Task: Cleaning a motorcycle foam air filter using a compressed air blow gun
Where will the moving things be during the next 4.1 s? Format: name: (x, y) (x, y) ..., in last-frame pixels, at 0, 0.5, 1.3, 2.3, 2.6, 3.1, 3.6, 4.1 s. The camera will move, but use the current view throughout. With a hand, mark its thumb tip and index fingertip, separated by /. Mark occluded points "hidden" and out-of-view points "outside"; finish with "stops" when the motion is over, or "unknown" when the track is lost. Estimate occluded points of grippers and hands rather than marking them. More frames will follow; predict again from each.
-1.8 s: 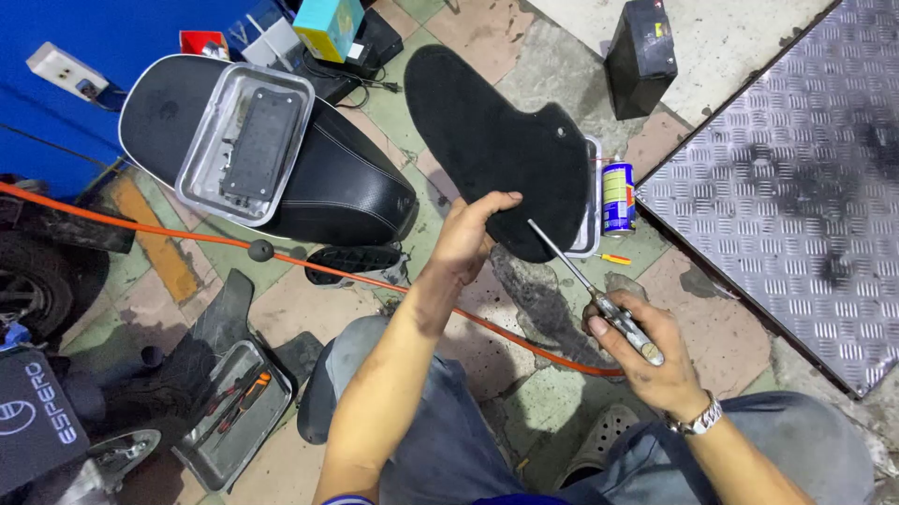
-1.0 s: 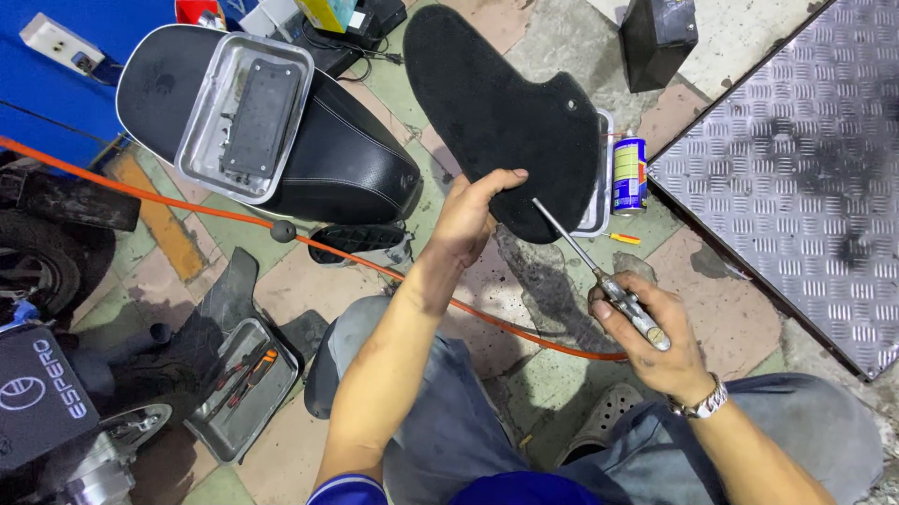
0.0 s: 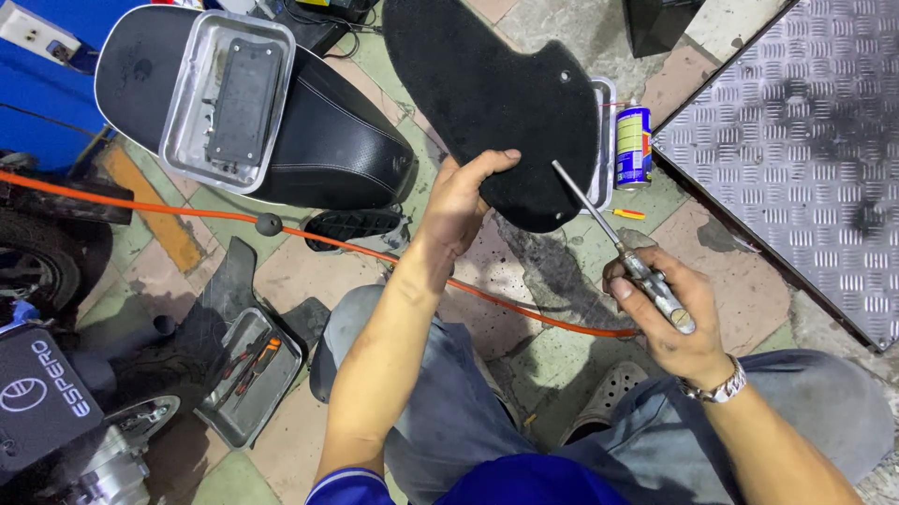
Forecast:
black and olive foam air filter: (500, 104) (504, 101) (494, 92) (529, 112) (547, 118) (490, 101) (475, 98) (504, 109)
metal compressed air blow gun: (646, 281) (646, 278) (648, 287) (631, 301) (622, 308) (668, 277) (654, 287) (675, 277)
left hand: (514, 154)/(509, 136) (508, 157)/(520, 144) (492, 146)/(492, 131) (513, 165)/(526, 161) (527, 175)/(545, 171) (485, 149)/(485, 123) (480, 143)/(486, 118) (505, 161)/(508, 134)
right hand: (613, 284)/(613, 276) (618, 291)/(622, 265) (621, 296)/(621, 296) (602, 309)/(606, 307) (591, 319)/(602, 328) (648, 291)/(643, 263) (621, 290)/(621, 288) (642, 275)/(639, 271)

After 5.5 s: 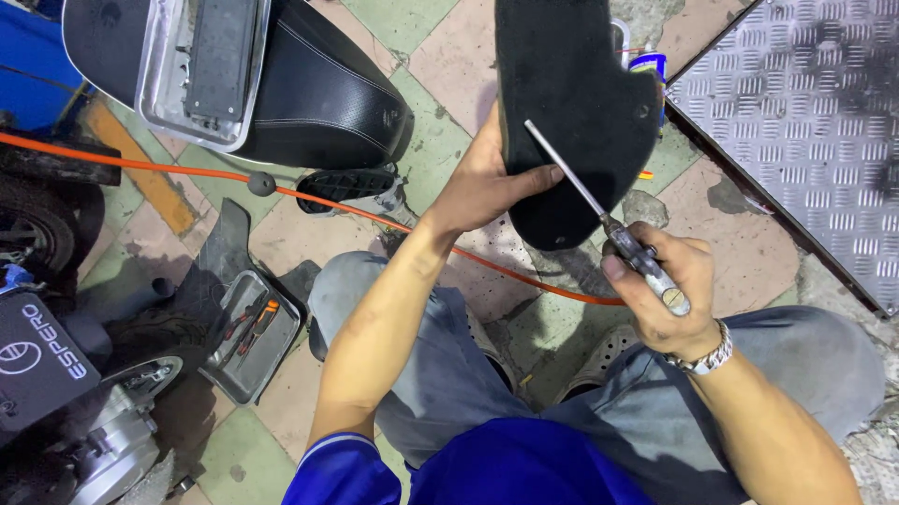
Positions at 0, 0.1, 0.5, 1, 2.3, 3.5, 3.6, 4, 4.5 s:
black and olive foam air filter: (573, 101) (576, 104) (587, 120) (601, 124) (548, 100) (553, 97) (553, 99) (561, 109) (549, 106)
metal compressed air blow gun: (638, 258) (635, 258) (659, 242) (696, 223) (687, 222) (627, 252) (627, 252) (639, 247) (645, 248)
left hand: (560, 177)/(540, 77) (562, 179)/(544, 84) (563, 197)/(548, 96) (553, 209)/(566, 103) (537, 164)/(505, 60) (537, 164)/(521, 77) (539, 166)/(527, 85) (541, 175)/(520, 66) (528, 176)/(499, 55)
right hand: (607, 265)/(612, 259) (607, 262)/(612, 261) (621, 244)/(633, 259) (668, 226)/(663, 239) (652, 231)/(665, 251) (596, 258)/(604, 236) (599, 259)/(611, 232) (603, 253)/(610, 232) (613, 260)/(609, 246)

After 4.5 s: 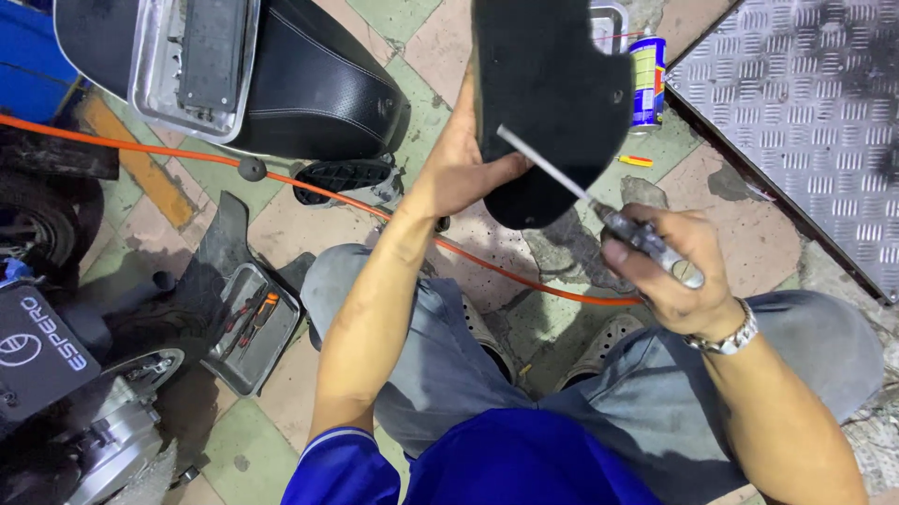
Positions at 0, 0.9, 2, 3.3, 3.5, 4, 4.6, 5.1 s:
black and olive foam air filter: (545, 95) (549, 119) (663, 114) (473, 86) (478, 87) (497, 98) (495, 99) (512, 109)
metal compressed air blow gun: (643, 238) (652, 237) (744, 172) (620, 264) (627, 260) (630, 252) (645, 243) (668, 227)
left hand: (525, 168)/(494, 44) (518, 203)/(514, 60) (587, 184)/(586, 162) (452, 61)/(453, 46) (460, 64)/(463, 47) (477, 71)/(479, 61) (475, 72)/(476, 57) (493, 81)/(490, 70)
right hand: (611, 251)/(607, 237) (623, 259)/(622, 228) (693, 161)/(728, 128) (582, 271)/(588, 265) (592, 262)/(598, 243) (596, 255)/(601, 236) (607, 243)/(613, 235) (628, 227)/(623, 225)

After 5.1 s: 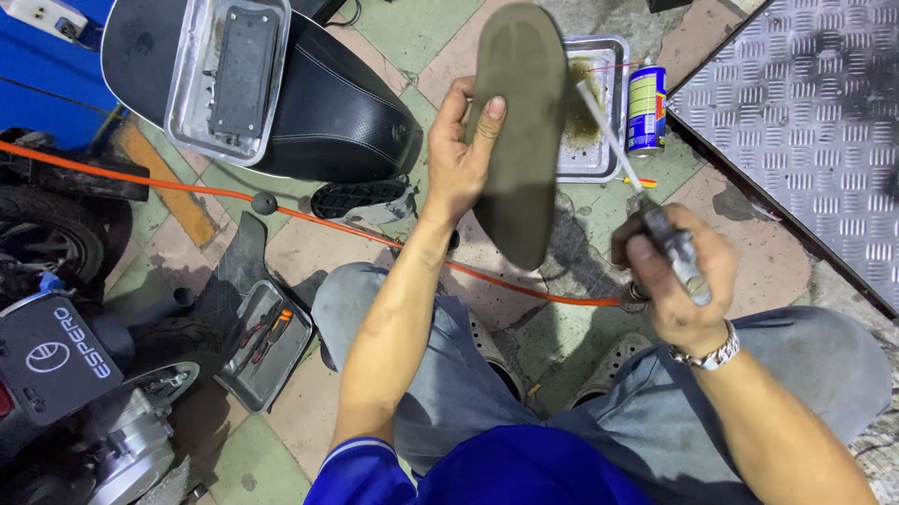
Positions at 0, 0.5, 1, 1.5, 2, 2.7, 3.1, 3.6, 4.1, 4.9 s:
black and olive foam air filter: (520, 132) (533, 127) (549, 137) (558, 152) (548, 140) (534, 83) (515, 77) (457, 68) (451, 73) (461, 78)
metal compressed air blow gun: (671, 241) (638, 248) (635, 245) (662, 235) (652, 235) (602, 256) (609, 254) (635, 238) (643, 228) (665, 211)
left hand: (501, 107)/(499, 96) (523, 135)/(496, 84) (540, 158)/(507, 80) (553, 172)/(533, 88) (544, 147)/(499, 66) (455, 96)/(469, 73) (460, 102)/(457, 64) (443, 98)/(450, 69) (453, 110)/(459, 84) (471, 118)/(480, 92)
right hand: (633, 242)/(627, 240) (602, 253)/(604, 237) (603, 248)/(606, 250) (630, 232)/(634, 248) (620, 239)/(626, 246) (573, 265)/(582, 256) (578, 263)/(586, 246) (603, 240)/(611, 247) (612, 228)/(618, 242) (634, 207)/(635, 221)

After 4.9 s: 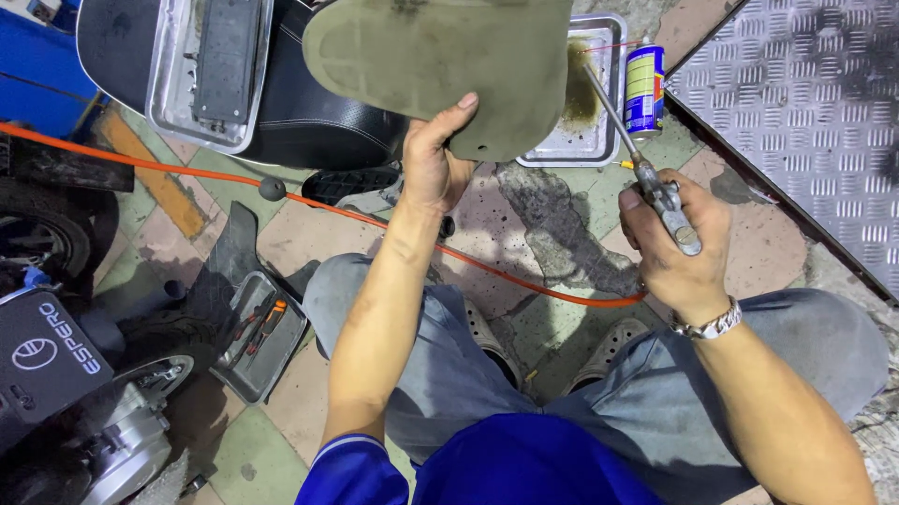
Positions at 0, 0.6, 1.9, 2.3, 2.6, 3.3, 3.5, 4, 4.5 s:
black and olive foam air filter: (452, 65) (486, 80) (524, 97) (528, 98) (527, 98) (558, 116) (558, 117) (531, 91) (550, 116)
metal compressed air blow gun: (663, 202) (658, 217) (647, 225) (647, 220) (652, 220) (642, 232) (636, 235) (640, 241) (666, 187)
left hand: (463, 106)/(473, 80) (488, 121)/(500, 104) (547, 148)/(543, 114) (548, 154)/(545, 121) (549, 153)/(545, 119) (548, 182)/(559, 155) (545, 185)/(557, 157) (520, 155)/(533, 145) (544, 132)/(570, 95)
right hand: (632, 198)/(632, 213) (622, 216)/(632, 233) (609, 209)/(619, 226) (612, 209)/(623, 222) (612, 206)/(626, 221) (599, 217)/(610, 229) (594, 221)/(611, 233) (591, 251)/(586, 236) (611, 199)/(629, 179)

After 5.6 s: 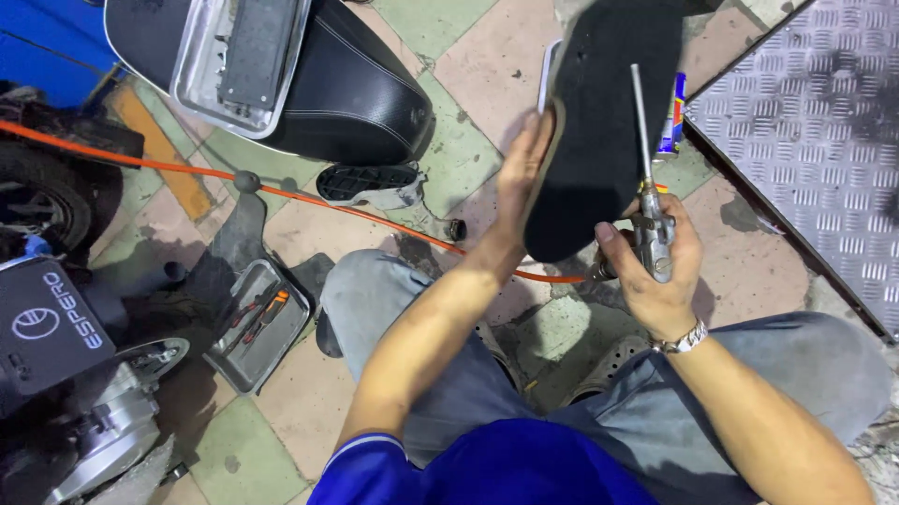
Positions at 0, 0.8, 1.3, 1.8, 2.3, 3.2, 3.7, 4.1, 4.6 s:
black and olive foam air filter: (604, 123) (568, 108) (564, 105) (565, 102) (573, 105) (575, 116) (569, 128) (616, 118) (610, 118)
metal compressed air blow gun: (652, 230) (642, 233) (649, 230) (638, 242) (665, 229) (624, 256) (623, 255) (629, 247) (632, 254)
left hand: (548, 148)/(565, 107) (506, 125)/(537, 83) (494, 121)/(538, 81) (489, 106)/(546, 71) (484, 117)/(553, 90) (486, 96)/(572, 80) (482, 76)/(573, 66) (452, 95)/(559, 70) (471, 102)/(553, 86)
right hand: (605, 231)/(628, 213) (611, 225)/(610, 242) (615, 224)/(620, 248) (599, 242)/(613, 263) (627, 222)/(643, 248) (580, 258)/(594, 277) (583, 254)/(599, 266) (592, 244)/(606, 257) (595, 245)/(609, 260)

